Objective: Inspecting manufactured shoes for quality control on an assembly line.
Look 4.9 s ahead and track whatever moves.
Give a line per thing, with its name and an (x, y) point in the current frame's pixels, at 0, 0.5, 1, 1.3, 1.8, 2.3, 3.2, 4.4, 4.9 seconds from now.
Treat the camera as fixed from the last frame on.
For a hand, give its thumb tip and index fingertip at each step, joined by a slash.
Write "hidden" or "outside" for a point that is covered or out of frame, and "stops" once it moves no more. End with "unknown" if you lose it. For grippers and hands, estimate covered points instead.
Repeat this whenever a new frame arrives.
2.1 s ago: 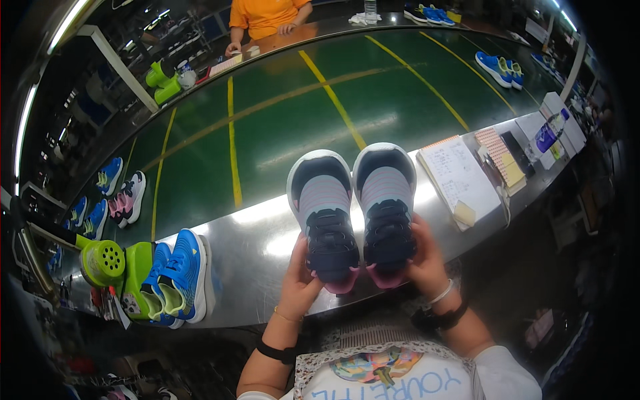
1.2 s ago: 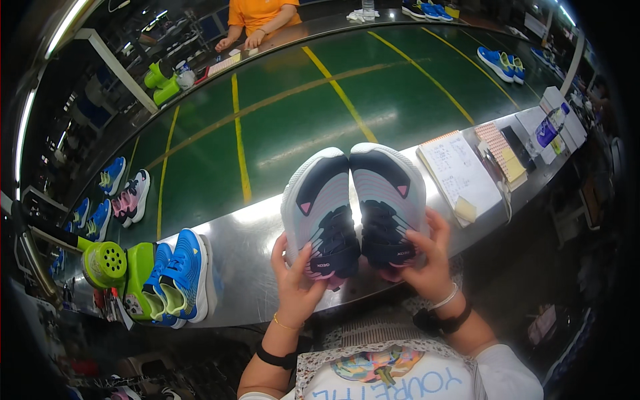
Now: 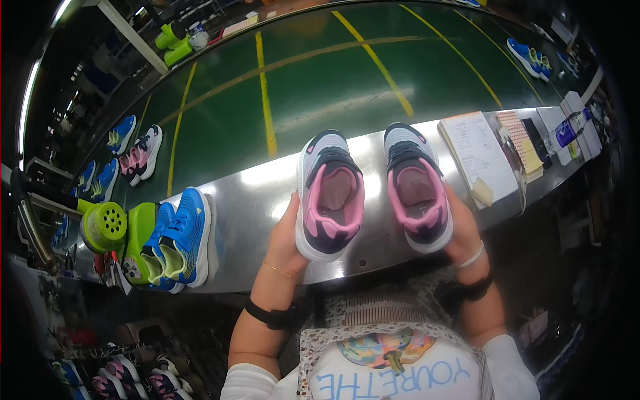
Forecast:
pink and navy sneaker: (330, 195) (338, 190) (334, 176) (341, 194) (348, 193) (415, 126) (414, 45) stops
pink and navy sneaker: (416, 188) (398, 186) (396, 172) (386, 183) (394, 172) (388, 190) (444, 48) stops
left hand: (300, 190)/(324, 181) (320, 189)/(341, 178) (306, 191)/(333, 179) (317, 210)/(317, 187) (319, 223)/(315, 203) (324, 245)/(325, 236) (327, 248)/(329, 242) (181, 151)/(171, 133) (169, 164)/(155, 152)
right hand: (442, 183)/(419, 174) (420, 181)/(396, 176) (413, 194)/(398, 183) (418, 194)/(417, 182) (376, 247)/(383, 220) (482, 178)/(439, 149) (444, 84)/(446, 69) (414, 234)/(416, 229) (427, 228)/(427, 230)

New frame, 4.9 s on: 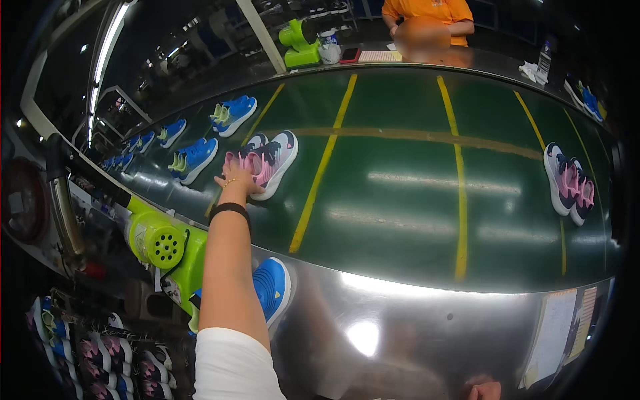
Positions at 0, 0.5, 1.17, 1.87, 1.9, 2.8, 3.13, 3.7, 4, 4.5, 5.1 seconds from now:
pink and navy sneaker: (246, 158) (253, 168) (412, 379) (398, 355) (397, 355) (408, 340) (407, 338) (407, 340) (404, 335) (400, 337) (387, 341)
pink and navy sneaker: (274, 164) (291, 171) (450, 367) (458, 359) (458, 359) (465, 348) (464, 345) (465, 344) (462, 345) (464, 355) (443, 357)
left hand: (263, 194)/(250, 170) (281, 205)/(270, 188) outside/(404, 395) (366, 369)/(379, 347) (364, 369)/(379, 349) (379, 376)/(383, 348) (381, 376)/(382, 344) (384, 382)/(379, 343) (383, 382)/(376, 339) (371, 379)/(356, 352) (359, 334)/(367, 315)
right hand: (477, 388)/(476, 389) (473, 383)/(473, 383) (444, 388)/(474, 357) (462, 383)/(469, 362) (463, 382)/(468, 364) (442, 390)/(473, 372) (442, 388)/(472, 371) (441, 388)/(472, 371) (438, 389)/(470, 376) (436, 398)/(458, 395) (471, 361)/(483, 339)

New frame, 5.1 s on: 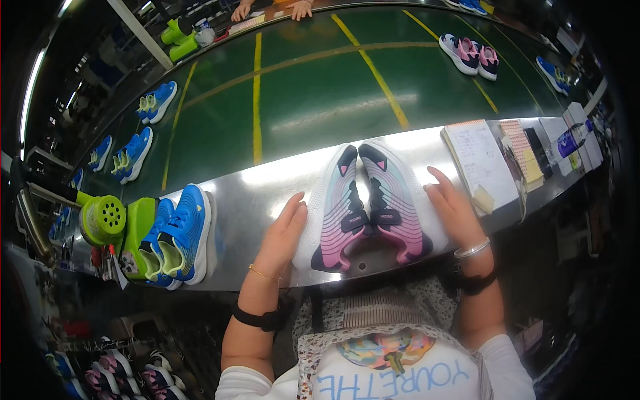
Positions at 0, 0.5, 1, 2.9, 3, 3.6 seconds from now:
pink and navy sneaker: (335, 210) (323, 203) (328, 194) (343, 162) (348, 157) (461, 10)
pink and navy sneaker: (400, 204) (407, 194) (390, 191) (388, 130) (393, 123) (483, 22)
left hand: (302, 207)/(304, 196) (287, 198)/(312, 188) (307, 196)/(330, 184) (306, 243)/(306, 235) (306, 243)/(306, 236) (299, 248)/(296, 238)
right hand: (428, 191)/(428, 174) (434, 185)/(415, 171) (410, 186)/(385, 182) (388, 222)/(382, 187) (381, 220)/(379, 184) (402, 197)/(405, 183)

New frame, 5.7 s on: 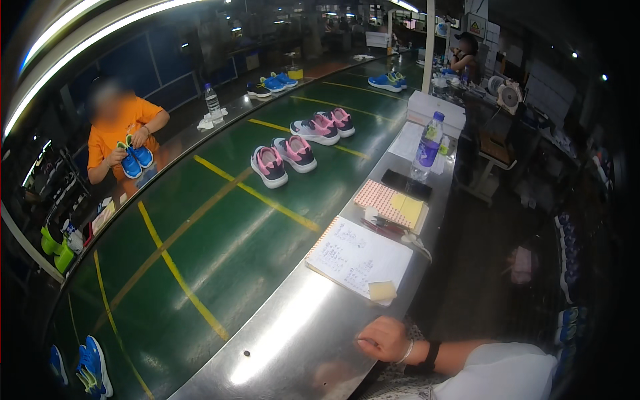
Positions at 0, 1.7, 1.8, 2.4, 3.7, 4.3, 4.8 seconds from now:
blue and lime sneaker: (85, 370) (85, 370) (85, 370) (85, 370) (85, 370) (88, 356) (90, 361)
blue and lime sneaker: (97, 367) (97, 367) (97, 367) (97, 367) (97, 367) (106, 353) (109, 349)
left hand: outside outside outside outside outside (123, 383)/(102, 365) (131, 374)/(119, 371)

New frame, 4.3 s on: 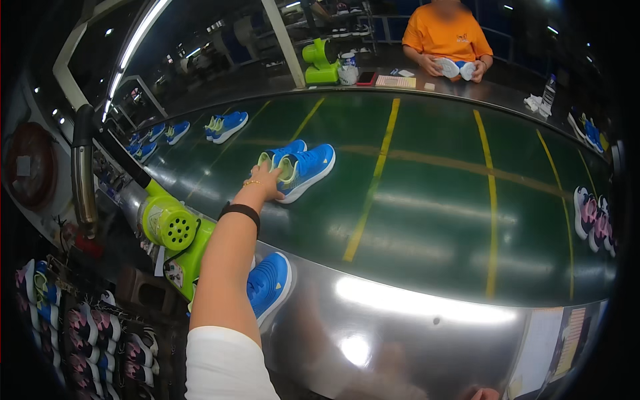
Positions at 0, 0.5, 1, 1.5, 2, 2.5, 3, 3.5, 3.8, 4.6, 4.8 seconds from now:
blue and lime sneaker: (283, 156) (283, 162) (419, 326) (405, 360) (400, 351) (401, 344) (403, 333) (402, 332) (403, 331) (393, 345) (390, 345)
blue and lime sneaker: (308, 172) (319, 174) (438, 361) (443, 363) (454, 367) (458, 362) (453, 352) (452, 351) (456, 354) (441, 365) (443, 367)
left hand: (282, 200)/(280, 171) (303, 204)/(294, 191) (390, 379)/(389, 355) (379, 363)/(384, 335) (370, 365)/(388, 346) (374, 359)/(392, 340) (373, 373)/(380, 339) (372, 373)/(377, 344) (366, 368)/(377, 353) (378, 367)/(380, 336) (370, 335)/(370, 311)
right hand: (480, 391)/(482, 390) (478, 388)/(480, 387) (423, 399)/(448, 379) (436, 388)/(461, 363) (450, 392)/(451, 375) (432, 394)/(446, 374) (427, 393)/(461, 376) (424, 393)/(457, 376) (431, 396)/(452, 386) (440, 393)/(465, 374) (478, 375)/(490, 356)

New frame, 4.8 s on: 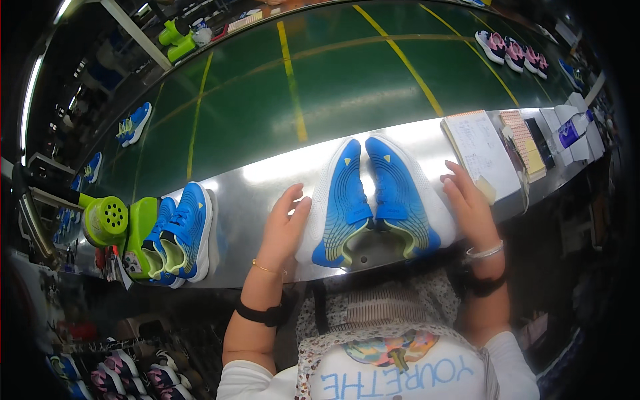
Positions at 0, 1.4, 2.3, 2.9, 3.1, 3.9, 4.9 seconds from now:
blue and lime sneaker: (338, 205) (347, 189) (337, 182) (347, 181) (344, 182) (332, 204) (401, 201)
blue and lime sneaker: (405, 198) (406, 184) (418, 162) (434, 167) (445, 168) stops
blue and lime sneaker: (189, 232) (189, 232) (189, 232) (189, 232) (189, 232) (193, 232) (322, 206)
left hand: (309, 200)/(300, 185) (321, 187)/(344, 177) (315, 189)/(314, 175) (320, 188)/(318, 179) (337, 191)/(319, 176) (194, 274)/(176, 261) (323, 226)/(302, 199)
right hand: (446, 184)/(446, 167) (421, 180)/(401, 175) (442, 170)/(422, 157) (462, 174)/(447, 167) (493, 173)/(495, 157) (360, 265)/(350, 236) (441, 213)/(374, 207)

